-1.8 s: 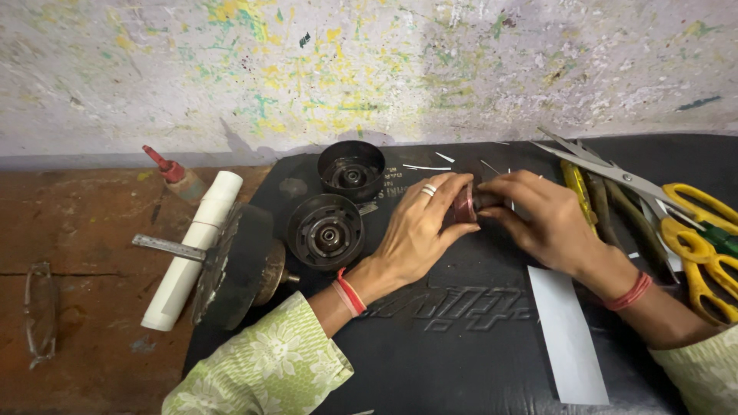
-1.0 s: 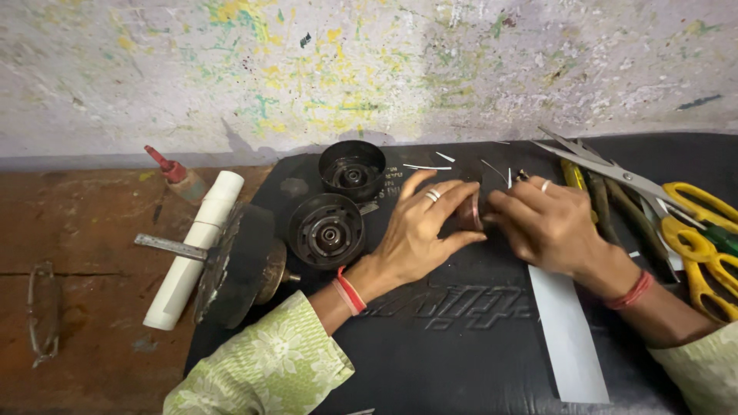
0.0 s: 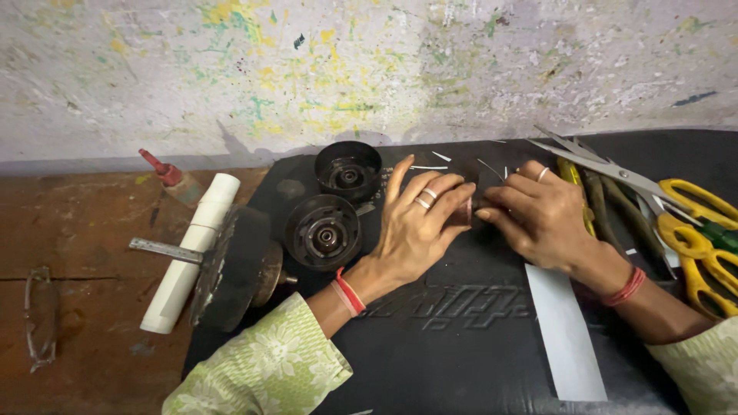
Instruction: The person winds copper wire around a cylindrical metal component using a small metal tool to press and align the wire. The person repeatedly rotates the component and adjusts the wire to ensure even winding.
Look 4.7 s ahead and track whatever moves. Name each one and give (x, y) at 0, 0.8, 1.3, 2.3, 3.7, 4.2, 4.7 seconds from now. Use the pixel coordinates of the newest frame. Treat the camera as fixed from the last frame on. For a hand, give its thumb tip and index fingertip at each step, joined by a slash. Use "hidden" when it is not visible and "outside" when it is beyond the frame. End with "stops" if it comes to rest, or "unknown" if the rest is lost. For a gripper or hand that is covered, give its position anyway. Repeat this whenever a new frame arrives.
piece of dark brown sandpaper: (482, 205) (486, 204) (489, 203) (491, 205) (506, 204) (499, 197) (493, 210)
left hand: (467, 229)/(471, 185) (471, 232)/(468, 183) (474, 233)/(472, 185) (476, 234)/(469, 184) (465, 225)/(457, 175) (469, 221)/(460, 171) (469, 232)/(468, 177)
right hand: (484, 210)/(488, 197) (491, 210)/(493, 194) (491, 211)/(495, 192) (497, 212)/(495, 192) (505, 178)/(494, 174) (508, 200)/(497, 154) (507, 200)/(484, 196)

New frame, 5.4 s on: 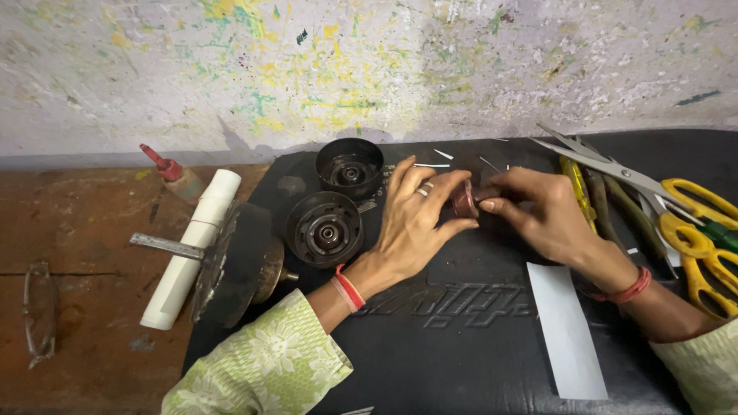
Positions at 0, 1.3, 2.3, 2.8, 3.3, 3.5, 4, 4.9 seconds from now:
right hand: (487, 205)/(489, 187) (484, 207)/(493, 198) (490, 208)/(495, 195) (494, 209)/(500, 193) (490, 207)/(495, 192) (506, 203)/(499, 187) (496, 207)/(498, 185) (493, 211)/(490, 185)

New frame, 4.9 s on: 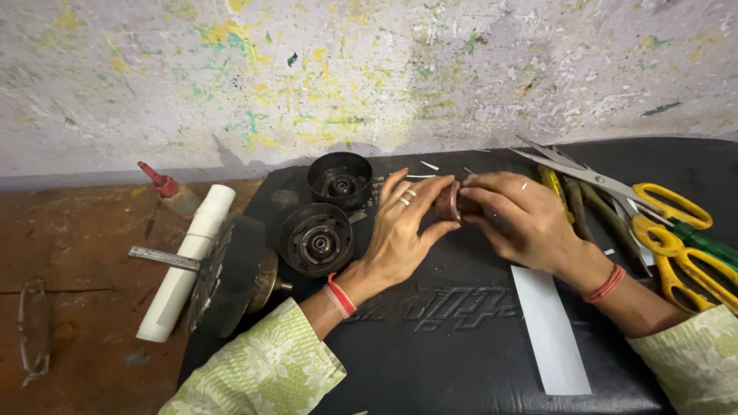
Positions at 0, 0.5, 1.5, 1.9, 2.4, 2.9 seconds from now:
left hand: (456, 226)/(448, 179) (457, 228)/(452, 181) (457, 227)/(466, 201) (462, 238)/(458, 192) (464, 241)/(451, 178) (463, 233)/(450, 186)

